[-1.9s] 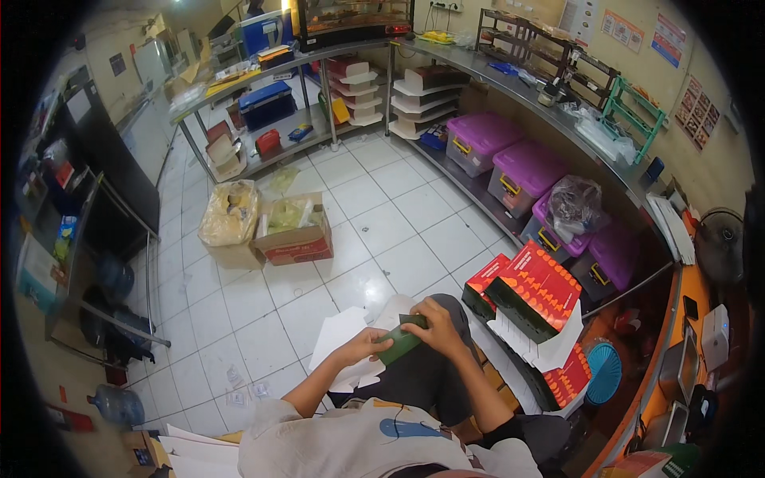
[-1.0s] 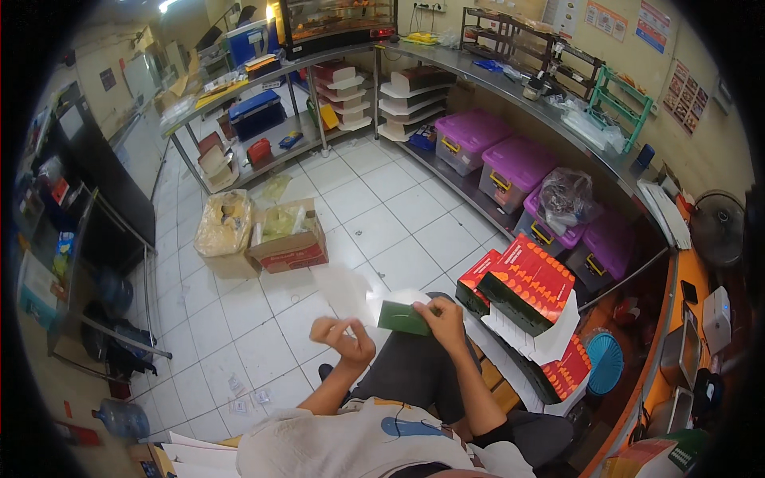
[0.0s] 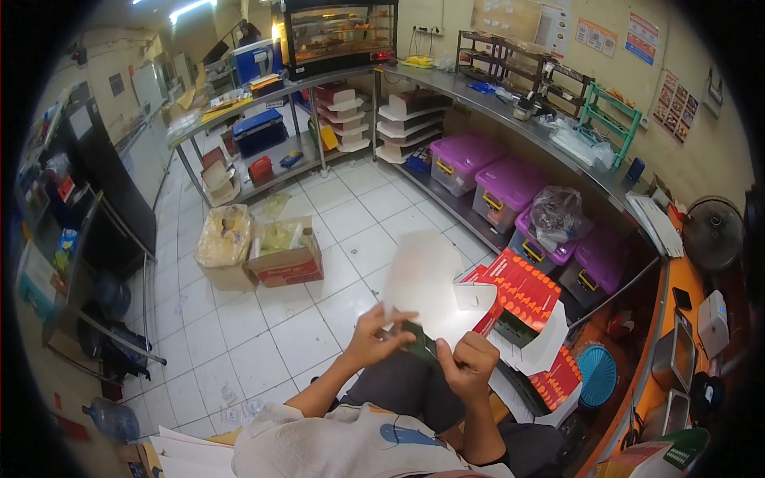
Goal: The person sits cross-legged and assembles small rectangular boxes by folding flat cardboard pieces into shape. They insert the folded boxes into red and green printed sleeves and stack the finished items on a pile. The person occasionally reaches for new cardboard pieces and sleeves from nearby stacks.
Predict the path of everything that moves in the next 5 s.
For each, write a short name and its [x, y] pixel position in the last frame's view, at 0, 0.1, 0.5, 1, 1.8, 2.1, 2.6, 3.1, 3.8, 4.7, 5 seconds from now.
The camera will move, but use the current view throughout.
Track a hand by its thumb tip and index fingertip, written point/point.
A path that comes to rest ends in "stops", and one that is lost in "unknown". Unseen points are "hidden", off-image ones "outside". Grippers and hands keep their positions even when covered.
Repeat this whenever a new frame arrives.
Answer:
red and green cardboard box with white interior: [433, 306] [419, 304] [412, 301] [419, 304] [603, 349] [571, 340] [569, 334] [564, 334] [556, 337] [543, 348] [543, 348]
left hand: [410, 337]/[414, 315] [400, 320]/[397, 301] [402, 328]/[402, 309] [415, 371]/[397, 317] [537, 295]/[542, 276] [535, 316]/[543, 295] [536, 316]/[542, 294] [535, 322]/[542, 298] [536, 321]/[543, 296] [405, 284]/[425, 308] [304, 359]/[331, 360]
right hand: [439, 342]/[459, 363] [437, 338]/[454, 356] [427, 331]/[441, 347] [408, 342]/[414, 343] [553, 378]/[557, 370] [532, 351]/[533, 349] [528, 340]/[530, 339] [516, 347]/[525, 339] [509, 357]/[512, 351] [551, 419]/[556, 419] [557, 422]/[561, 423]

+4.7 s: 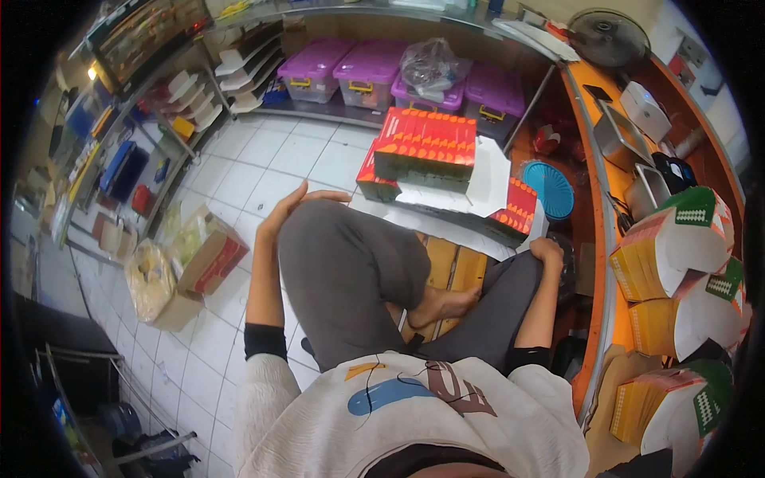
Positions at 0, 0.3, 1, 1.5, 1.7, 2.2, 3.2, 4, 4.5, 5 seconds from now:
small black device with cable: hidden hidden [326, 398] [326, 398] [326, 398] [326, 398] hidden hidden hidden [268, 372]
left hand: [304, 187]/[339, 200] [246, 318]/[275, 303] [381, 243]/[369, 219] [389, 262]/[372, 236] [396, 263]/[380, 238] [373, 288]/[360, 265] [328, 279]/[323, 266] [287, 266]/[285, 266] [214, 262]/[214, 270] [243, 375]/[251, 388]
right hand: [533, 247]/[538, 245] [540, 246]/[545, 247] [543, 226]/[554, 225] [542, 230]/[556, 225] [540, 229]/[555, 225] [545, 231]/[558, 224] [401, 265]/[416, 248] [386, 223]/[395, 226] [329, 153]/[335, 151] [267, 142]/[272, 138]

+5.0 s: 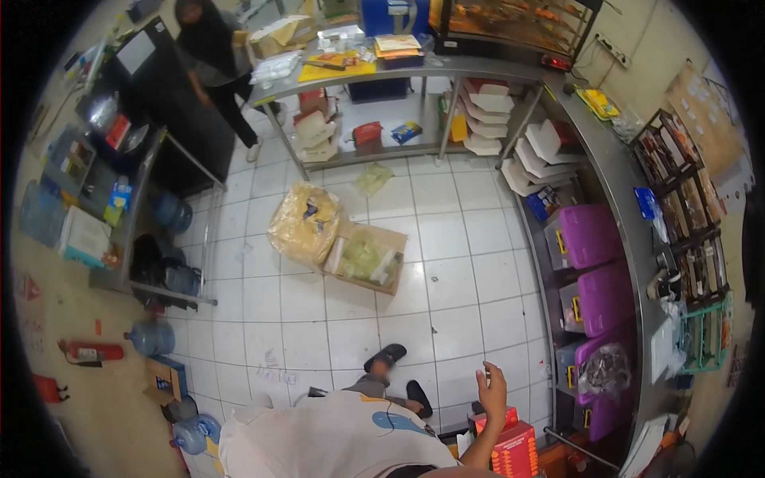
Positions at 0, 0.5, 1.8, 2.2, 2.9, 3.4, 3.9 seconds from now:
small black device with cable: [317, 392] [336, 375] hidden hidden hidden hidden [196, 227]
left hand: [304, 389]/[298, 390] [328, 388]/[322, 388] [331, 407]/[331, 405] [268, 372]/[267, 369] [226, 311]/[229, 316] [199, 261]/[200, 267] [177, 218]/[177, 220]
right hand: [478, 376]/[486, 367] [460, 434]/[468, 430] [432, 260]/[438, 249] [323, 268]/[329, 261] [233, 185]/[239, 180] [214, 169]/[220, 168] [228, 130]/[233, 130]

